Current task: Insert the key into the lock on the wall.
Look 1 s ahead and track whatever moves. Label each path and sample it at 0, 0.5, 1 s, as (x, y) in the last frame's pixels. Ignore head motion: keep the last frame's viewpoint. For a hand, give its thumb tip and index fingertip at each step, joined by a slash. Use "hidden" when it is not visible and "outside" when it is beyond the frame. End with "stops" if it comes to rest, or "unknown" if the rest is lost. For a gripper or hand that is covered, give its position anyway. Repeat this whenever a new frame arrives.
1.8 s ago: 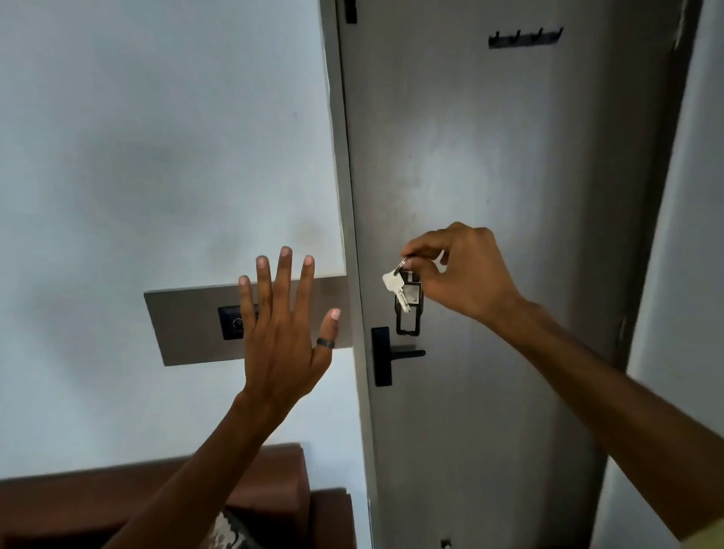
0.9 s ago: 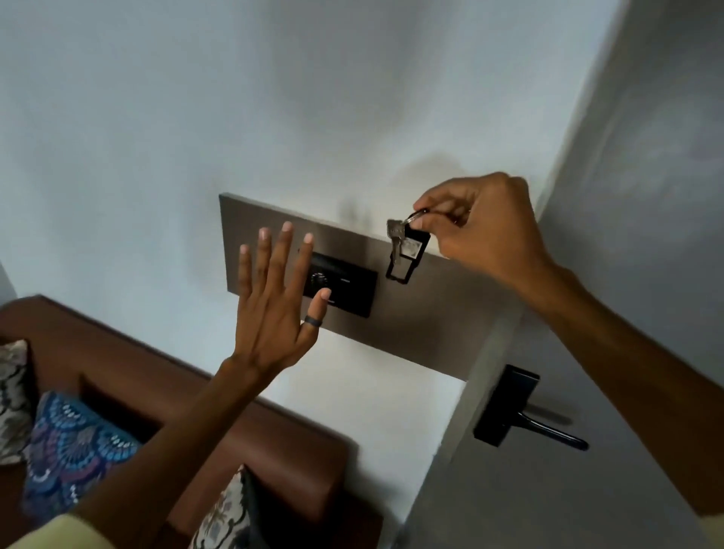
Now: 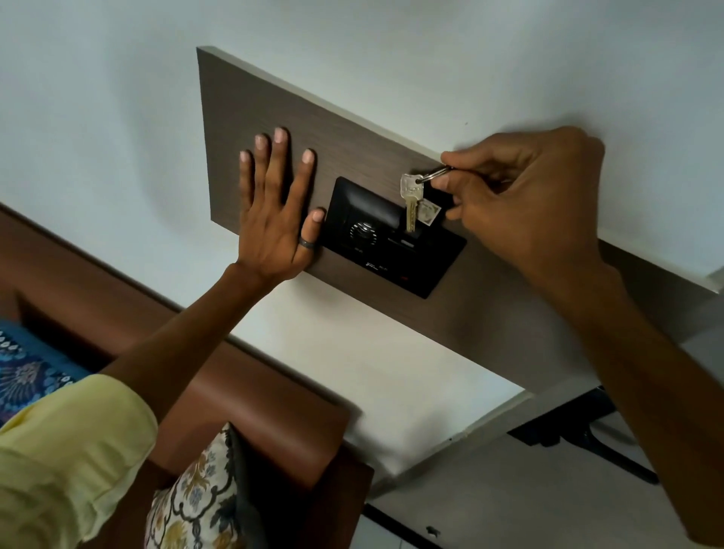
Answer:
bunch of keys with black keychain: (421, 201) (420, 204) (409, 218)
right hand: (443, 170)/(445, 156) (447, 172)/(447, 159) (452, 196)/(442, 167)

